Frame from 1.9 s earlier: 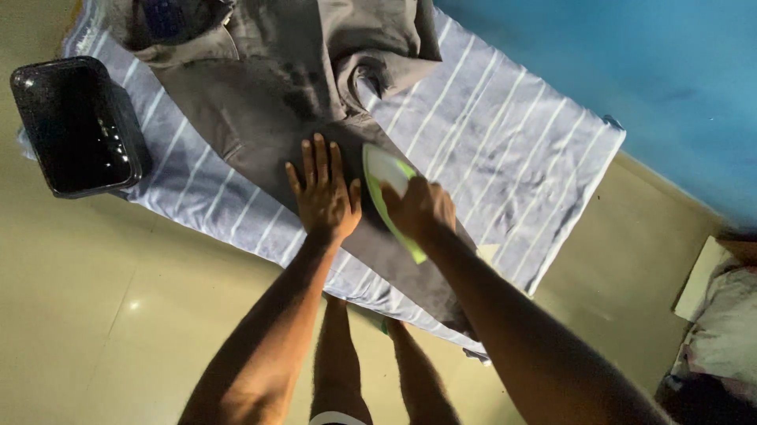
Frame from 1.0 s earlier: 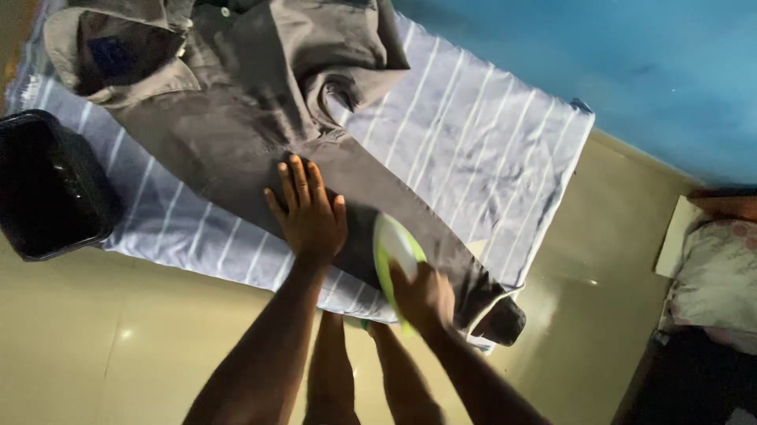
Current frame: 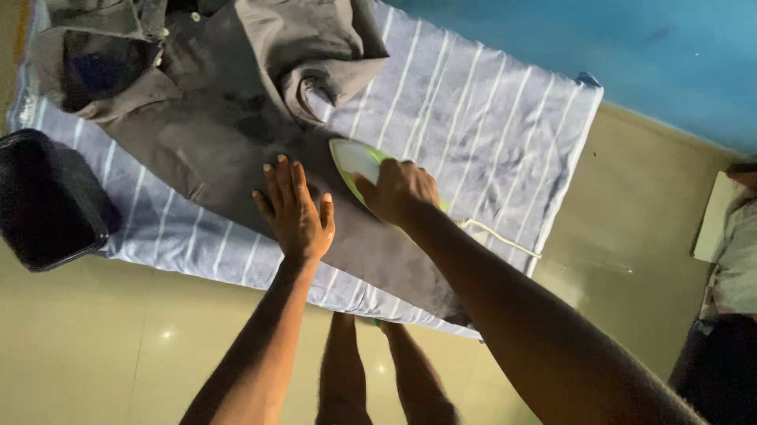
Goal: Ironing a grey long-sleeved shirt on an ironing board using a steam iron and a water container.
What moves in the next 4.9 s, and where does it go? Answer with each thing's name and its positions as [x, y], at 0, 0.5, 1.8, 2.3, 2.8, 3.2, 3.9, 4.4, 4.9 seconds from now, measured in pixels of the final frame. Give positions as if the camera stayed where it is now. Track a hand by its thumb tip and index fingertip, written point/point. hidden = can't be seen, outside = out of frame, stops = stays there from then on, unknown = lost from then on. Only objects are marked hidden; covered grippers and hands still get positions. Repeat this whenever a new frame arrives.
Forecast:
green and white steam iron: [374, 175] [369, 202] [481, 256] [472, 290] [469, 303] [469, 308] [515, 266] [513, 276] [492, 294]
left hand: [328, 195]/[294, 163] [308, 210]/[290, 181] [383, 289]/[369, 285] [493, 326]/[494, 341] [506, 323]/[512, 324] [492, 350]/[490, 339] [490, 323]/[488, 323] [498, 326]/[490, 326] [499, 325]/[491, 330]
right hand: [355, 182]/[386, 182] [352, 230]/[374, 214] [476, 267]/[493, 245] [467, 326]/[481, 293] [459, 313]/[484, 301] [459, 308]/[479, 307] [506, 249]/[528, 268] [504, 266]/[525, 277] [486, 293]/[507, 290]

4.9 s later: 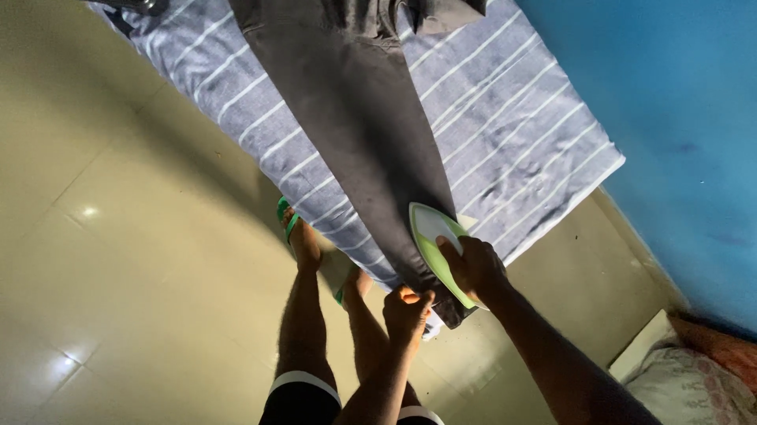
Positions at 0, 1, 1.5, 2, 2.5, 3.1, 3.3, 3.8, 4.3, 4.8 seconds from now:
green and white steam iron: [442, 248] [443, 253] [434, 135] [388, 197] [423, 64] outside outside outside outside outside
left hand: [430, 293]/[421, 295] [436, 311]/[429, 313] [450, 325]/[444, 326] [342, 195]/[337, 186] [283, 17]/[276, 1] outside outside outside outside [290, 6]/[287, 5]
right hand: [440, 239]/[456, 256] [433, 257]/[454, 264] [430, 96]/[447, 148] [365, 204]/[389, 215] [423, 24]/[430, 83] outside outside outside outside outside

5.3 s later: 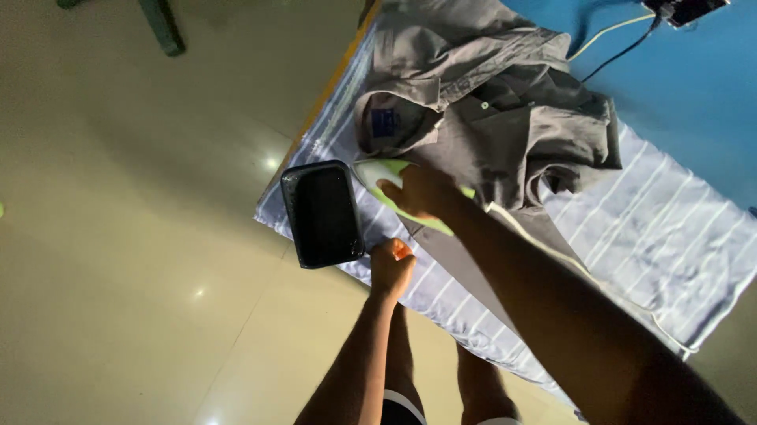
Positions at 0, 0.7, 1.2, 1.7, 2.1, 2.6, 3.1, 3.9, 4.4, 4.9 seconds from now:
green and white steam iron: [409, 192] [472, 199] [507, 299] [546, 345] [611, 380] [568, 394] [643, 417] [554, 327] [528, 291] [576, 295]
grey long-sleeved shirt: [491, 159] [491, 159] [491, 159] [416, 194] [445, 197] [466, 182] [479, 158] [677, 163] stops
left hand: [411, 256]/[406, 252] [407, 266]/[404, 266] [413, 270]/[399, 265] [422, 303]/[419, 298] [438, 296]/[442, 294] [433, 269]/[441, 268] [399, 230]/[406, 236] [565, 253]/[564, 245] [557, 234]/[557, 232] [572, 240]/[569, 235]
right hand: [382, 187]/[409, 190] [461, 177]/[477, 191] [508, 299]/[517, 310] [545, 355]/[547, 368] [631, 370]/[606, 392] [582, 402]/[563, 413] outside [572, 318]/[542, 330] [527, 269]/[501, 291] [591, 286]/[554, 281]

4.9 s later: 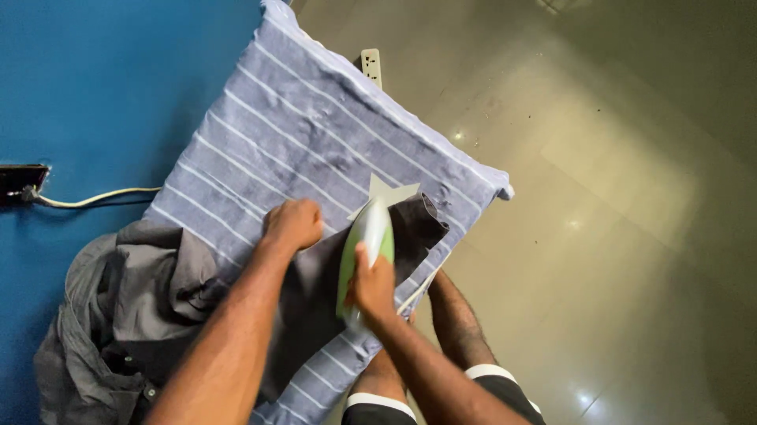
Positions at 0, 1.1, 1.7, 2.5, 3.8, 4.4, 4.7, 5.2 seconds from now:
green and white steam iron: [369, 257] [372, 262] [443, 265] [448, 200] [407, 178] [415, 195] [423, 192] [415, 183]
grey long-sleeved shirt: [166, 331] [166, 331] [185, 284] [196, 287] [179, 274] stops
left hand: [319, 230]/[317, 225] [413, 198]/[415, 188] [418, 190]/[424, 176] [400, 196]/[393, 188] [353, 175]/[342, 173] [351, 183]/[340, 169] stops
right hand: [359, 247]/[354, 276] [351, 252]/[343, 265] [419, 273]/[441, 286] [437, 194]/[461, 219] [383, 178]/[409, 187] [400, 194]/[422, 206] [410, 176]/[434, 191] [398, 170]/[424, 185]

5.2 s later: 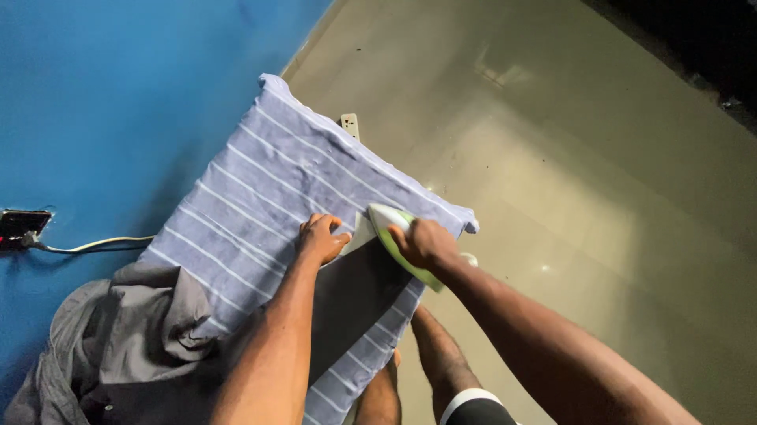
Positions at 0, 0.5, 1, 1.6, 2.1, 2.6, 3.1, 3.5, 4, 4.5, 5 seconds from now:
green and white steam iron: [406, 242] [436, 278] [366, 280] [395, 289] [404, 279] [399, 280] [396, 286] [370, 256] [348, 325] [406, 304] [364, 297]
left hand: [349, 237]/[337, 224] [348, 234]/[338, 222] [343, 203]/[338, 221] [401, 223]/[400, 209] [391, 216]/[396, 213] [351, 223]/[344, 222] [350, 222]/[347, 220] [342, 211]/[339, 213] [347, 214]/[344, 214] [372, 221]/[369, 217] [386, 187]/[391, 178]
right hand: [390, 231]/[414, 243] [425, 274]/[447, 281] [332, 282]/[356, 290] [381, 285]/[395, 300] [376, 271]/[394, 287] [384, 277]/[402, 292] [383, 277]/[403, 296] [350, 240]/[370, 272] [322, 332]/[343, 338] [401, 303]/[414, 315] [326, 302]/[331, 321]

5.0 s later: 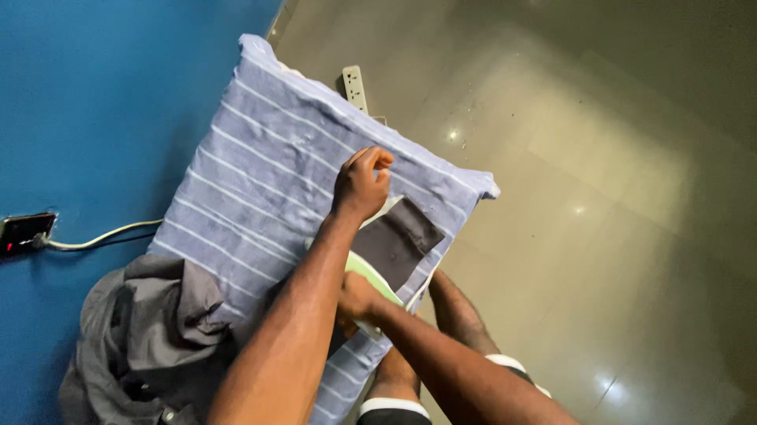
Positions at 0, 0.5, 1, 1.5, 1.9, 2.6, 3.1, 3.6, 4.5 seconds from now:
green and white steam iron: [367, 283] [379, 239] [390, 271] [404, 290] [432, 266] [387, 350] [408, 291] [381, 260] [259, 333]
grey long-sleeved shirt: [189, 348] [189, 348] [189, 348] [189, 348] [189, 348] [187, 369] [197, 356] [201, 364] [201, 364]
left hand: [379, 168]/[383, 158] [340, 193]/[345, 187] [335, 234]/[335, 230] [334, 276]/[333, 273] [345, 257]/[344, 253] [391, 230]/[390, 215] [435, 176]/[432, 157] [275, 235]/[271, 230] [227, 395]/[223, 392]
right hand: [327, 292]/[334, 310] [361, 234]/[383, 263] [377, 262]/[395, 293] [396, 274]/[412, 301] [423, 247]/[443, 277] [342, 368]/[349, 358] [376, 295]/[393, 309] [362, 257]/[383, 275] [235, 319]/[263, 338]

